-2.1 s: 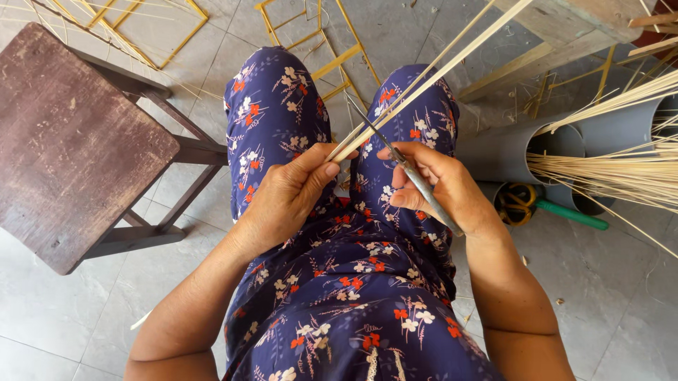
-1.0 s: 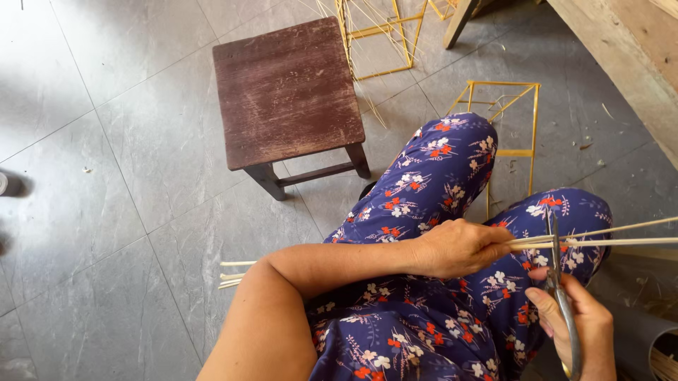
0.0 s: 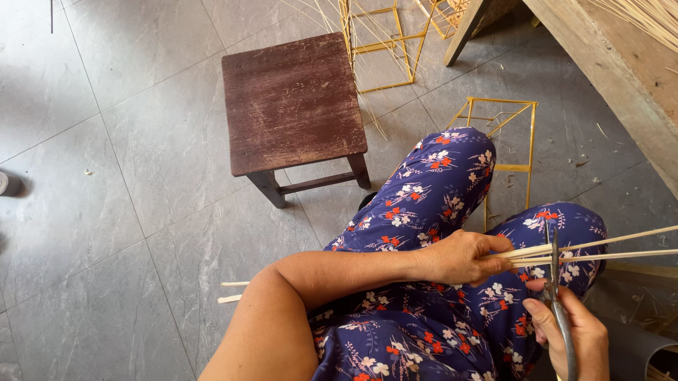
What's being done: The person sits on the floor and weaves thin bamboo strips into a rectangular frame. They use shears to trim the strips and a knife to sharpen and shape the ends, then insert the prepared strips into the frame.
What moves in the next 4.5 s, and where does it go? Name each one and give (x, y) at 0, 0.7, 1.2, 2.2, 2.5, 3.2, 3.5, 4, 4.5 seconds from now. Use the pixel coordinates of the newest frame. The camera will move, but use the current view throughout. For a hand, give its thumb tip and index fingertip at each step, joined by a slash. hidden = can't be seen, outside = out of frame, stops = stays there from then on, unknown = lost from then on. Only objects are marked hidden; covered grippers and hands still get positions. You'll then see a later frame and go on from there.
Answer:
metal shears: (554, 298) (559, 297) (552, 301) (551, 303) (550, 304) (567, 314) (569, 311) (562, 309) (566, 314)
small bunch of bamboo strips: (519, 256) (523, 253) (526, 249) (521, 253) (523, 256) (523, 264) stops
right hand: (526, 303)/(528, 286) (533, 306)/(534, 288) (529, 309)/(548, 284) (521, 311)/(534, 289) (520, 314)/(537, 295) (532, 324)/(551, 293) (531, 324)/(564, 292) (529, 320)/(555, 293) (536, 322)/(568, 298)

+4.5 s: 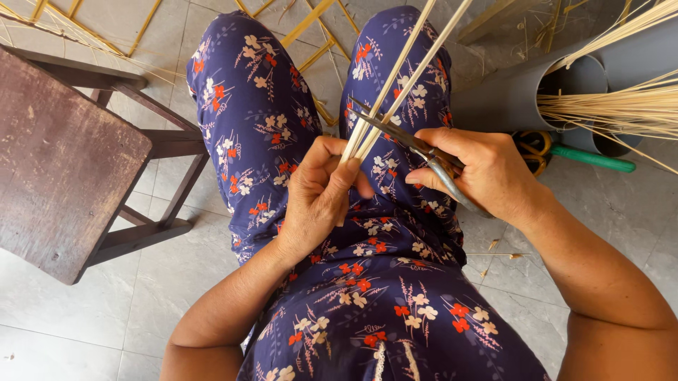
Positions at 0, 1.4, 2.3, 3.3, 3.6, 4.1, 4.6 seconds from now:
small bunch of bamboo strips: (360, 143) (363, 147) (364, 158) (360, 153) (357, 154) (364, 158) (366, 160)
left hand: (348, 162)/(356, 161) (357, 165)/(354, 167) (357, 173)/(354, 172) (354, 171)/(355, 173) (350, 170)/(354, 174) (352, 173)/(359, 176) (360, 176)/(361, 183)
right hand: (409, 182)/(420, 135) (405, 177)/(413, 139) (408, 194)/(414, 148) (399, 183)/(404, 145) (404, 180)/(411, 149) (400, 191)/(402, 146) (396, 187)/(402, 145)

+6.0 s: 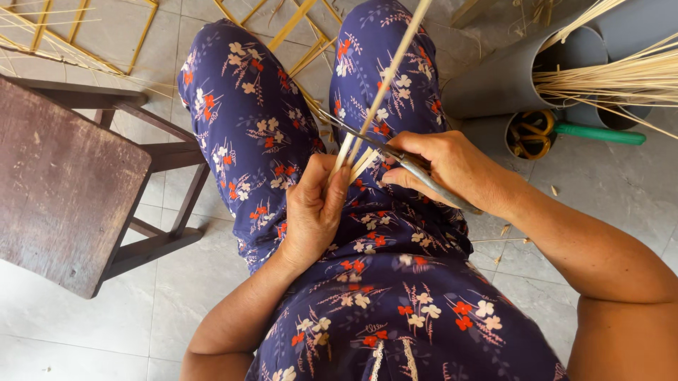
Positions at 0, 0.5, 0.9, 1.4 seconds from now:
left hand: (346, 169)/(346, 172) (346, 167)/(347, 152) (351, 174)/(354, 153) (350, 168)/(358, 159)
right hand: (387, 182)/(389, 160) (402, 185)/(404, 165) (394, 181)/(393, 156) (394, 179)/(398, 156)

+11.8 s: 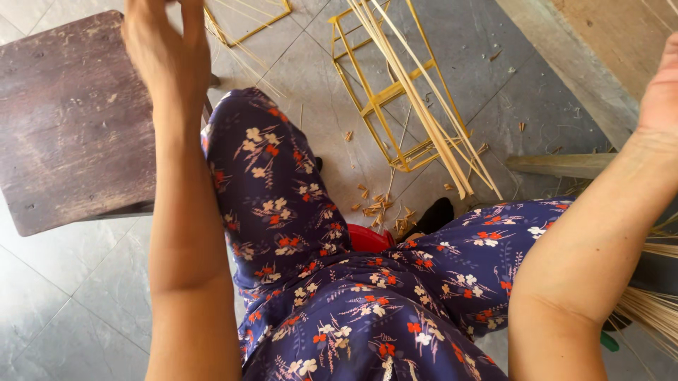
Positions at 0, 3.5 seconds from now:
right hand: outside/(671, 25) (589, 64)/(581, 72)

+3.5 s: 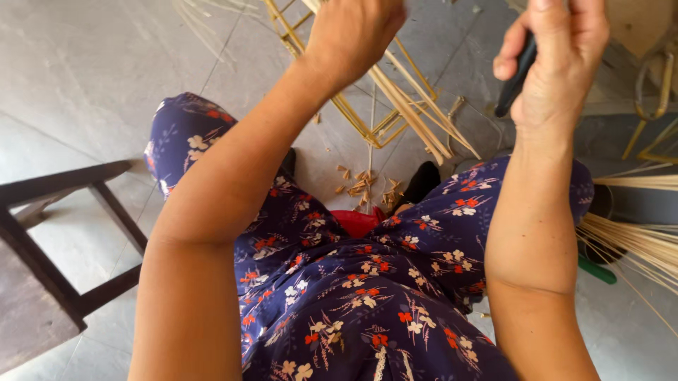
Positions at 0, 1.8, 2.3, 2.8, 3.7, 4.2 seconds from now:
black-handled knife: (533, 48) (578, 57) (531, 92) (505, 207) (475, 290) (417, 342)
single bamboo strip: hidden (455, 92) (358, 121) (230, 159) (364, 238) (340, 266)
right hand: outside/(538, 8) (588, 23)/(587, 27) (509, 80)/(492, 64) (475, 208)/(462, 198) (487, 322)/(437, 238) (434, 376)/(400, 278)

